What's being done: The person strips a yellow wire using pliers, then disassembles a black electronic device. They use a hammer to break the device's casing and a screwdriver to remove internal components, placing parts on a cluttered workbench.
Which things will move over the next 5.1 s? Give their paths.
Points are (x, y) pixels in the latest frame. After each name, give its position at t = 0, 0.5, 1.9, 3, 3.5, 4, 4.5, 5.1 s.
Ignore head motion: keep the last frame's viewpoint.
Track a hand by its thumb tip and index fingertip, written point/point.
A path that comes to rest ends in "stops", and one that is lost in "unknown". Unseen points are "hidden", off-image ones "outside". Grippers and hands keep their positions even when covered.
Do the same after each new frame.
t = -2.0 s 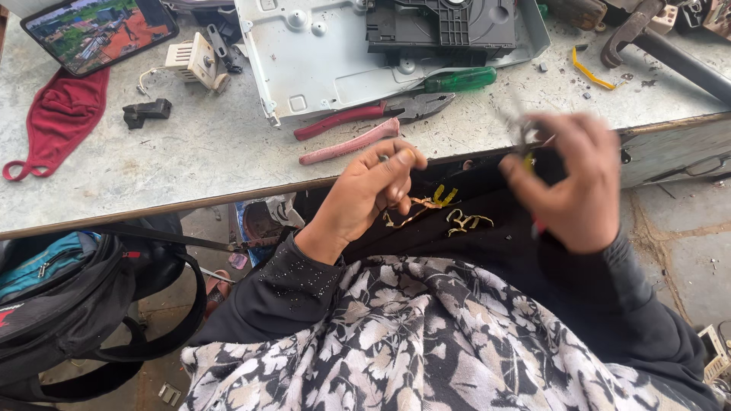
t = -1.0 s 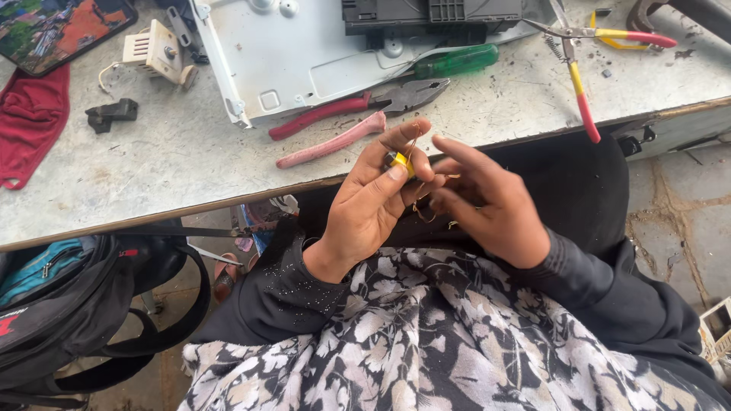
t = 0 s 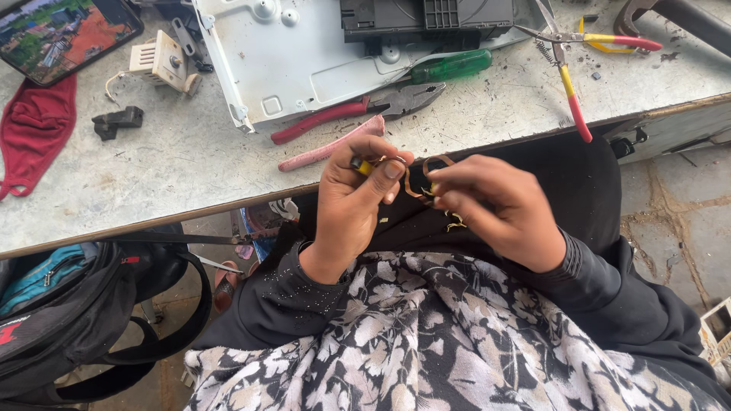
red and yellow handled cutting pliers: (560, 45) (560, 45) (609, 97) (434, 194) (432, 187) (428, 184) (425, 175) (430, 177)
small yellow-taped coil core: (362, 166) (393, 186) (364, 169) (370, 172) (367, 171) (366, 168) (370, 169) (374, 173)
twisted copper wire strand: (420, 178) (443, 211) (436, 166) (433, 168) (433, 167) (441, 168) (419, 170) (436, 163)
left hand: (392, 165)/(392, 151) (433, 196)/(432, 181) (399, 170)/(406, 164) (403, 177)/(396, 181) (403, 169)/(404, 172) (397, 165)/(397, 168) (405, 167)/(405, 167) (411, 170)/(410, 172)
right hand: (447, 199)/(432, 177) (446, 201)/(450, 185) (571, 127)/(573, 107) (457, 237)/(454, 199) (458, 220)/(457, 191) (444, 214)/(419, 172) (443, 202)/(419, 168) (447, 204)/(425, 180)

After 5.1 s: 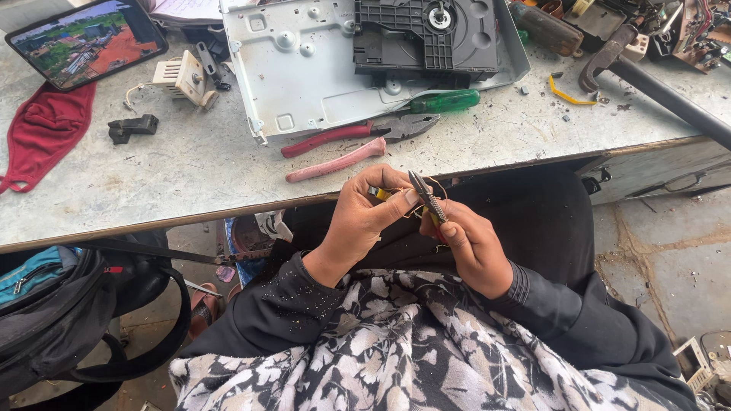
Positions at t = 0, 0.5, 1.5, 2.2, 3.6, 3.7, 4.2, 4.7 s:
red and yellow handled cutting pliers: (428, 199) (430, 202) (441, 207) (434, 207) (433, 214) (431, 211) (437, 203) (439, 202)
small yellow-taped coil core: (378, 193) (379, 198) (383, 199) (362, 186) (367, 191) (366, 191) (371, 185) (386, 192)
twisted copper wire strand: (434, 187) (436, 187) (443, 188) (422, 189) (415, 202) (414, 202) (417, 205) (423, 212)
left hand: (411, 192)/(411, 194) (411, 196)/(410, 194) (414, 198)/(413, 194) (397, 184)/(400, 179) (403, 189)/(406, 182) (399, 187)/(409, 182) (398, 182)/(396, 168) (407, 192)/(413, 191)
right hand: (443, 225)/(422, 203) (428, 249)/(442, 207) (431, 270)/(448, 211) (422, 253)/(462, 210) (428, 263)/(454, 215) (427, 262)/(451, 215) (423, 257)/(456, 212) (419, 239)/(462, 202)

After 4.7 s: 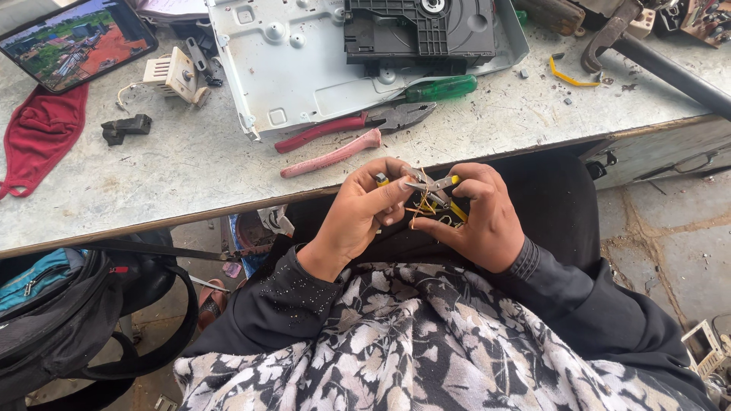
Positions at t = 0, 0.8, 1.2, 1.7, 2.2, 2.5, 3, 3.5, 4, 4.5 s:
red and yellow handled cutting pliers: (440, 188) (436, 188) (484, 175) (603, 46) (596, 13) (598, 12) (557, 19) stops
small yellow-taped coil core: (383, 180) (392, 182) (331, 161) outside outside outside (441, 149) (426, 181) (418, 165) (431, 169)
twisted copper wire strand: (421, 200) (422, 204) (446, 180) hidden hidden hidden hidden hidden hidden hidden
twisted copper wire strand: hidden hidden hidden hidden hidden hidden hidden (443, 177) (451, 175) (458, 173)
left hand: (404, 180)/(411, 178) (412, 183)/(413, 187) (355, 150)/(353, 157) outside outside outside (442, 160)/(470, 139) (426, 187)/(440, 176) (407, 170)/(427, 160) (431, 187)/(434, 170)
right hand: (419, 227)/(461, 188) (428, 241)/(465, 188) (481, 219)/(506, 168) (577, 83)/(613, 75) (560, 46)/(595, 39) (578, 46)/(602, 47) (488, 175)/(508, 123) (458, 177)/(459, 165) (455, 185)/(445, 183) (487, 171)/(481, 171)

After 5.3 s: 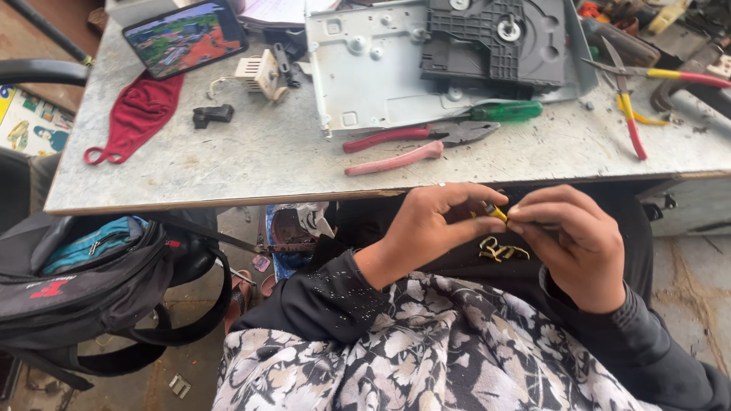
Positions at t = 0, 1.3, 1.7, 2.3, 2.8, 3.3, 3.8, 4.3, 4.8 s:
small yellow-taped coil core: (497, 212) (461, 191) (428, 174) (373, 146) (368, 123) (446, 157) (529, 203) hidden hidden
twisted copper wire strand: hidden (509, 191) (482, 222) (549, 95) hidden hidden hidden hidden hidden
left hand: (499, 228)/(503, 203) (470, 200)/(479, 180) (459, 195)/(464, 207) (370, 142)/(399, 118) (370, 131)/(360, 86) (444, 165)/(440, 125) (454, 168)/(461, 151) (470, 230)/(477, 225) (450, 252)/(444, 232)
right hand: (518, 225)/(518, 213) (551, 215)/(555, 211) (522, 236)/(524, 227) (636, 82)/(632, 81) outside (457, 173)/(453, 148) (538, 211)/(527, 189) (507, 204)/(504, 183) (501, 241)/(505, 225)

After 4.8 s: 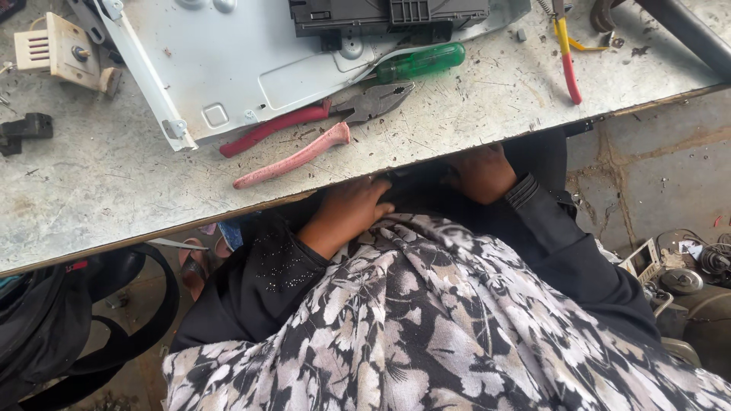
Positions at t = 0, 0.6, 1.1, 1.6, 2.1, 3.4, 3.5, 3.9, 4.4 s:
left hand: (390, 211)/(383, 187) (395, 224)/(390, 198) (392, 207)/(389, 168) (371, 200)/(381, 177) (377, 177)/(381, 168) (388, 192)/(395, 177) (388, 192)/(395, 176) (387, 189)/(392, 171) (391, 180)/(394, 164)
right hand: (444, 184)/(448, 164) (455, 215)/(451, 181) (475, 211)/(469, 173) (612, 185)/(610, 150) outside unknown

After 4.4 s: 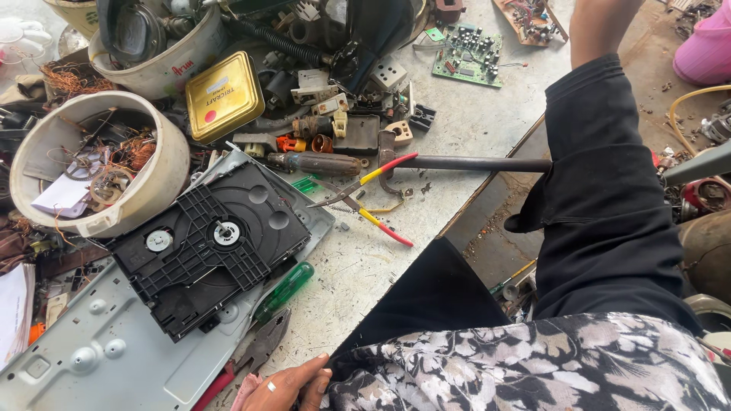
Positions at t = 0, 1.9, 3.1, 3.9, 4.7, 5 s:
square green circuit board: (468, 55) hidden (488, 5) (433, 69) stops
left hand: (326, 370)/(319, 355) (324, 372)/(322, 353) (328, 376)/(325, 358) (313, 383)/(313, 363) outside outside

